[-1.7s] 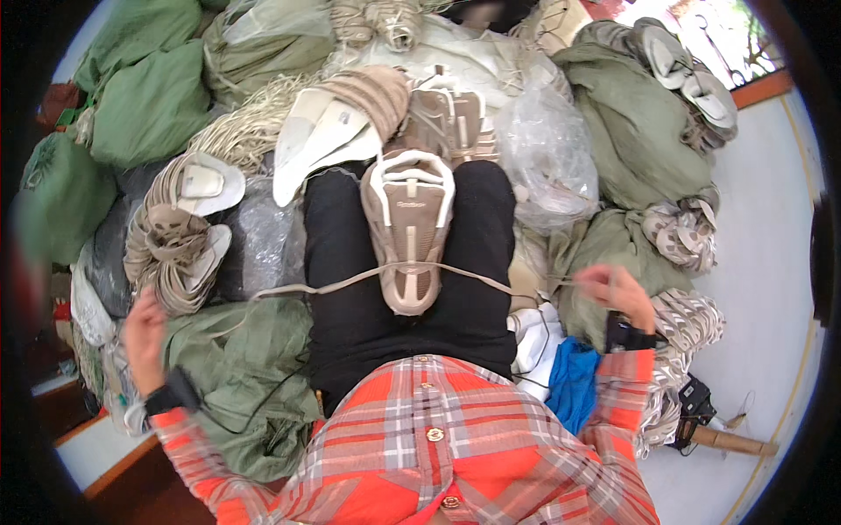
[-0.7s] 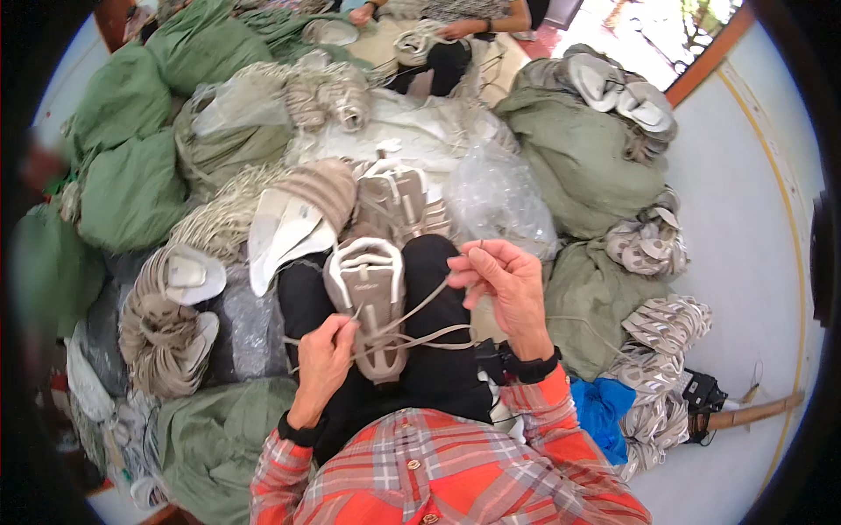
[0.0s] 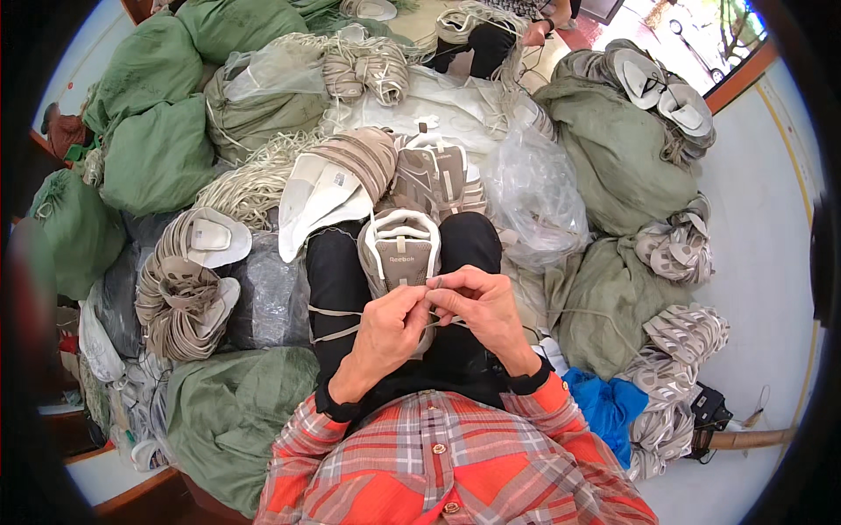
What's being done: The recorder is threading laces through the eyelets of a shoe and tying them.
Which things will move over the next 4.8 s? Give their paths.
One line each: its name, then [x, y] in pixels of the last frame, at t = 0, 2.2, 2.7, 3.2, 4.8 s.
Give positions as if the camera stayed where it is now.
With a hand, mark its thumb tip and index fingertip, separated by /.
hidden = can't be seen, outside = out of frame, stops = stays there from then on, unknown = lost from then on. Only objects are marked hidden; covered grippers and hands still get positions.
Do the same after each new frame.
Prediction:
beige shoelace: [431, 310] [383, 345] [421, 313] [419, 307] [408, 312]
left hand: [426, 303]/[429, 292] [101, 294]/[115, 302] [412, 304]/[417, 291] [415, 309]/[425, 290] [389, 305]/[385, 308]

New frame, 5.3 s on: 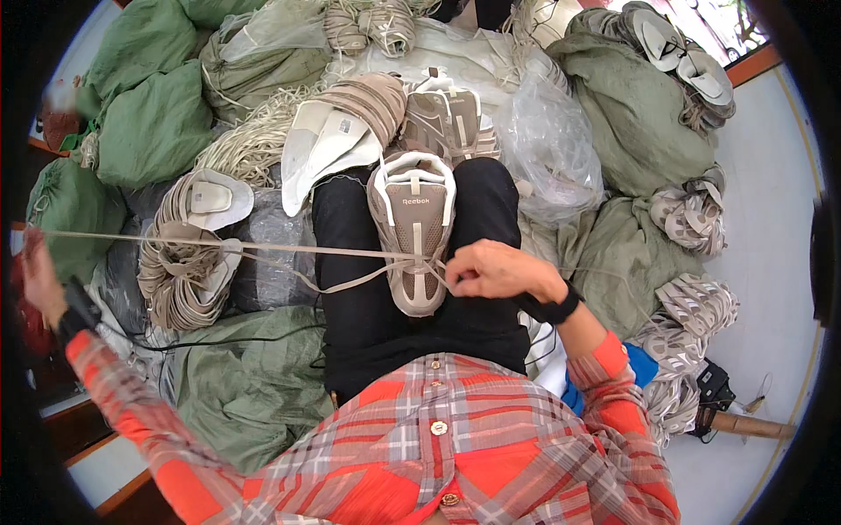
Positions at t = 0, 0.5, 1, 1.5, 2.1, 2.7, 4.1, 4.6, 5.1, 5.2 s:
taupe and white sneaker upper: [415, 231] [415, 231] [415, 231] [415, 231] [415, 231] [423, 226] [419, 235] [420, 225] [422, 227] [431, 226]
beige shoelace: [407, 261] [415, 260] [370, 267] [398, 283] [425, 317] [414, 268] [424, 256] [423, 258] [425, 258] [434, 256]
left hand: [31, 273]/[30, 255] [297, 225]/[304, 220] [302, 282]/[303, 276] [264, 334]/[269, 340] [174, 364]/[178, 360] [402, 265]/[399, 268] [424, 269]/[409, 277] [369, 294]/[366, 297] [411, 237]/[426, 219] [412, 237]/[425, 222]
right hand: [460, 294]/[460, 288] [395, 163]/[394, 179] [375, 249]/[374, 247] [445, 269]/[455, 274] [485, 310]/[484, 303] [425, 262]/[416, 250] [435, 172]/[426, 174] [706, 188]/[706, 191] [700, 229]/[701, 220] [592, 216]/[589, 204]

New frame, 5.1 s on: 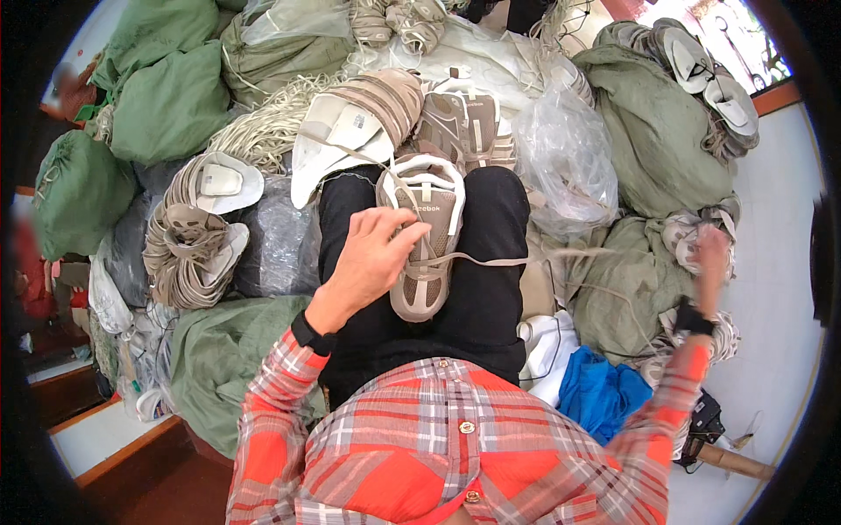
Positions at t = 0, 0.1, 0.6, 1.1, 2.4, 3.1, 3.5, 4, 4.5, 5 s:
beige shoelace: [436, 261] [442, 263] [428, 275] [437, 258] [433, 271] [415, 262] stops
left hand: [416, 245]/[432, 228] [417, 245]/[432, 231] [352, 270]/[361, 260] [433, 253]/[441, 252] [403, 277]/[412, 279] [55, 255]/[54, 242] [242, 212]/[254, 200] [396, 254]/[392, 249] [400, 251]/[393, 248] [394, 253]/[383, 258]
right hand: [719, 264]/[721, 254] [608, 239]/[607, 226] [462, 272]/[466, 273] [459, 258]/[461, 261] [458, 291]/[466, 288] [433, 257]/[429, 248] [375, 305]/[373, 295] [426, 264]/[423, 241] [418, 271]/[414, 240] [437, 238]/[435, 237]

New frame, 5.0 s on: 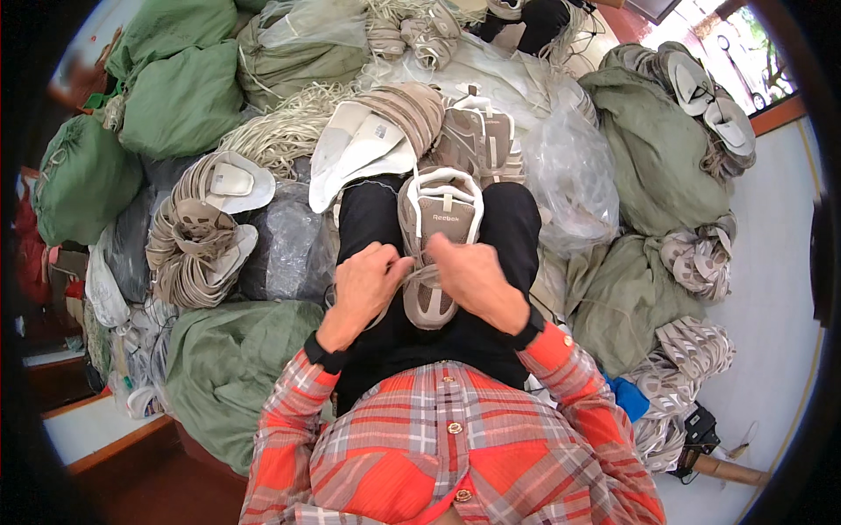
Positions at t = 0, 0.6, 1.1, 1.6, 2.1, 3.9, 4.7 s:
taupe and white sneaker upper: [438, 239] [438, 245] [438, 245] [438, 234] [437, 233] [485, 320] [439, 248]
beige shoelace: [422, 273] [431, 268] [441, 265] [465, 267] [467, 266] [480, 337] [438, 265]
left hand: [404, 262]/[392, 266] [352, 288]/[377, 270] [407, 280]/[410, 268] [454, 254]/[458, 242] [458, 262]/[458, 255] unknown
right hand: [450, 247]/[448, 245] [673, 234]/[671, 229] [645, 246]/[636, 237] [480, 267]/[482, 263] [481, 261]/[480, 249] [443, 111]/[370, 127] [469, 260]/[469, 249]

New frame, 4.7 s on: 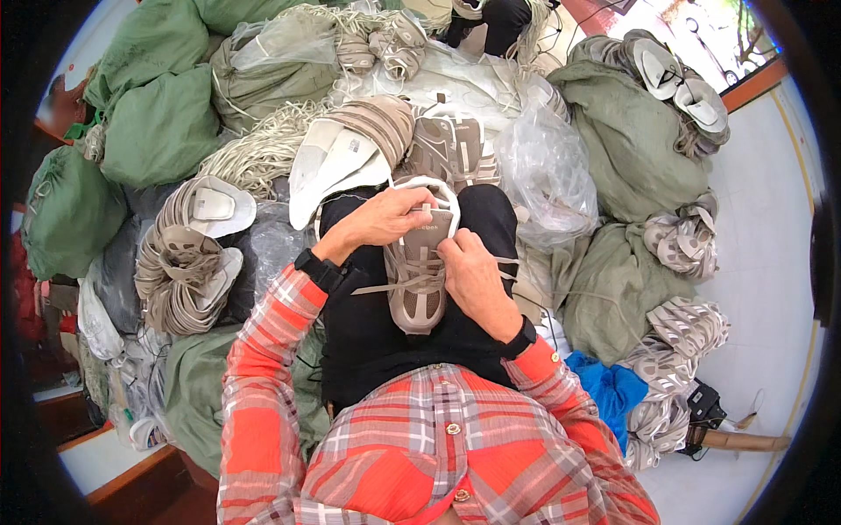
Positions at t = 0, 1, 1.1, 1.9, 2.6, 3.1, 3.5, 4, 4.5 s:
beige shoelace: [419, 270] [429, 263] [430, 264] [419, 273] [400, 268] [327, 297] [361, 303] [404, 277] [405, 287]
left hand: [429, 217]/[433, 206] [426, 212]/[418, 215] [422, 227]/[410, 236] [400, 269]/[403, 275] [215, 285]/[215, 279] [209, 298]/[208, 295] [287, 233]/[291, 220] [388, 254]/[385, 255] [394, 259]/[386, 269]
right hand: [449, 263]/[448, 253] [377, 327]/[370, 317] [350, 376]/[341, 366] [444, 272]/[434, 267] [435, 235]/[437, 231] [355, 311]/[367, 304] [338, 395]/[339, 386] [427, 254]/[423, 246] [409, 255]/[408, 268]

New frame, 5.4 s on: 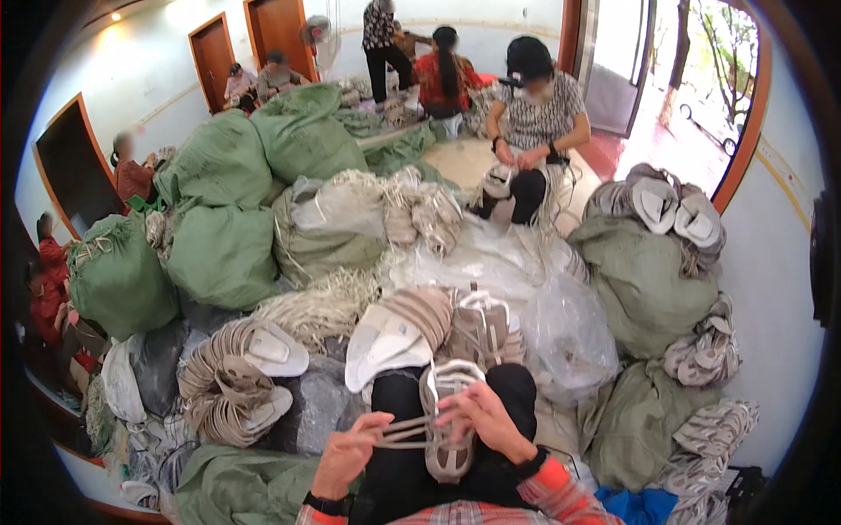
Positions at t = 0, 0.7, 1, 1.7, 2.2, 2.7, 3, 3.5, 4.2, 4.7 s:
beige shoelace: [423, 428] [475, 412] [474, 414] [465, 425] [450, 422] [454, 418] [452, 414] [449, 413] [446, 424] [443, 425]
left hand: [364, 446]/[376, 445] [460, 413]/[465, 401] [467, 407]/[467, 401] [462, 399]/[462, 397] [420, 400]/[420, 402] [392, 399]/[399, 401] [319, 386]/[327, 387] [249, 381]/[256, 382] [398, 400]/[400, 391] [427, 399]/[421, 400]
right hand: [467, 394]/[463, 397] [548, 393]/[546, 388] [491, 410]/[491, 408] [487, 413]/[487, 405] [481, 422]/[485, 418] [505, 451]/[504, 447] [495, 432]/[497, 427] [479, 422]/[473, 407] [419, 450]/[418, 443] [457, 400]/[451, 391]

